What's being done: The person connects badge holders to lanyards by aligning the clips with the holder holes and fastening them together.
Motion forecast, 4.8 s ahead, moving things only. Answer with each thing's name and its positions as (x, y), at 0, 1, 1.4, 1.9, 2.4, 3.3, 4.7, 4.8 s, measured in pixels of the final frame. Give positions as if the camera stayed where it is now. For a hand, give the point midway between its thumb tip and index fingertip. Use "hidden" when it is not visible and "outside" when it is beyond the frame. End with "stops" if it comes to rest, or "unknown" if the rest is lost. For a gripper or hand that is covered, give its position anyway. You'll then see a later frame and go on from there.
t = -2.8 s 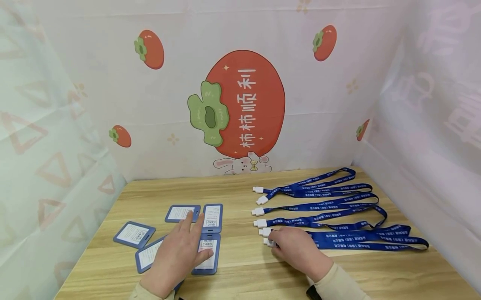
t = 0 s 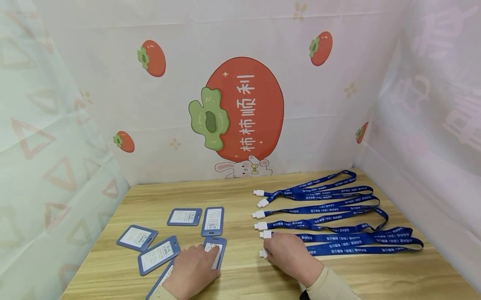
blue badge holder: (211, 257) (217, 261) (220, 263) (222, 264) (225, 265) (228, 265) stops
blue lanyard with white clip: (344, 250) (342, 250) (342, 251) (341, 250) (339, 250) (334, 250) stops
left hand: (213, 264) (215, 271) (219, 270) (223, 268) (226, 268) (230, 267) (226, 268) (226, 267)
right hand: (263, 255) (261, 256) (260, 255) (259, 257) (257, 256) (252, 257) stops

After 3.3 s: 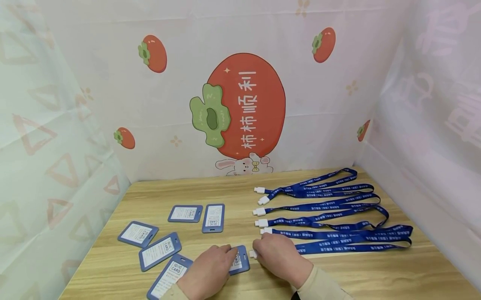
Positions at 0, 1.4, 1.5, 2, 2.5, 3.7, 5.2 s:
right hand: (253, 254) (251, 257) (251, 257) (249, 255) (248, 256) (246, 256) (250, 264)

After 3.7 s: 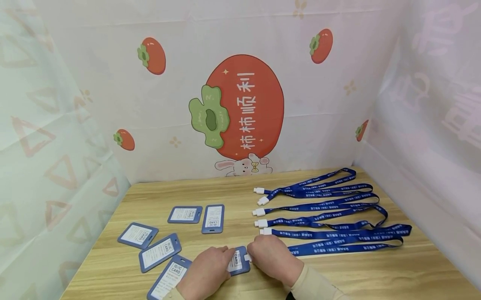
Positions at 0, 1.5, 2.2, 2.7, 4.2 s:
blue badge holder: (231, 262) (232, 266) (235, 271) (238, 275) (241, 283)
blue lanyard with white clip: (327, 248) (329, 250) (332, 252) (333, 254) (337, 256)
left hand: (228, 264) (229, 271) (233, 277) (234, 280) (237, 292)
right hand: (246, 256) (250, 264) (254, 268) (256, 272) (260, 282)

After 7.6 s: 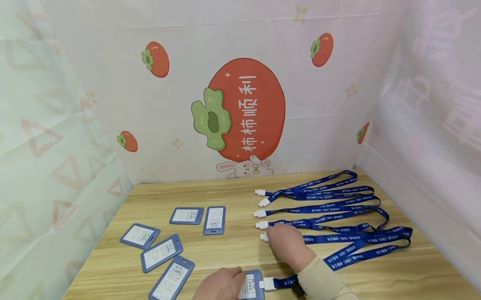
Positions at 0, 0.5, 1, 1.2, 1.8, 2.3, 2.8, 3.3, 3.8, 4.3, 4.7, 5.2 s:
blue badge holder: (171, 278) (171, 278) (171, 278) (171, 278) (171, 278) (172, 278) (173, 278) (178, 278) (183, 276) (187, 274) (190, 272) (194, 268)

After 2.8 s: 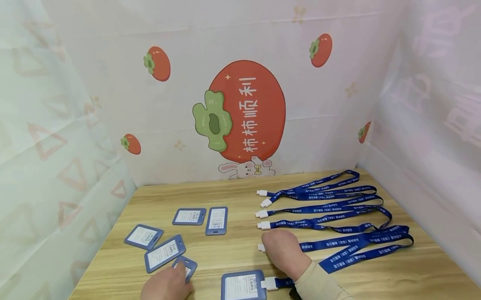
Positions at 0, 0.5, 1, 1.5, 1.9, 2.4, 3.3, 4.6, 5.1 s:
blue badge holder: (176, 277) (180, 278) (186, 276) (189, 274) (192, 271) (196, 268) (202, 263) (217, 256) (223, 255)
left hand: (182, 287) (185, 289) (190, 289) (193, 287) (194, 284) (196, 280) (202, 272) (216, 258) (222, 257)

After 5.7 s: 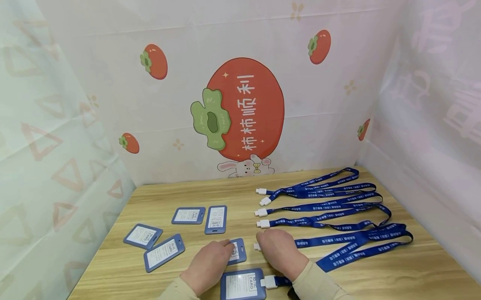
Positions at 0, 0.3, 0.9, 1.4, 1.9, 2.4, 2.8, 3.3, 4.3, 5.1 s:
right hand: (259, 246) (258, 247) (256, 249) (254, 251) stops

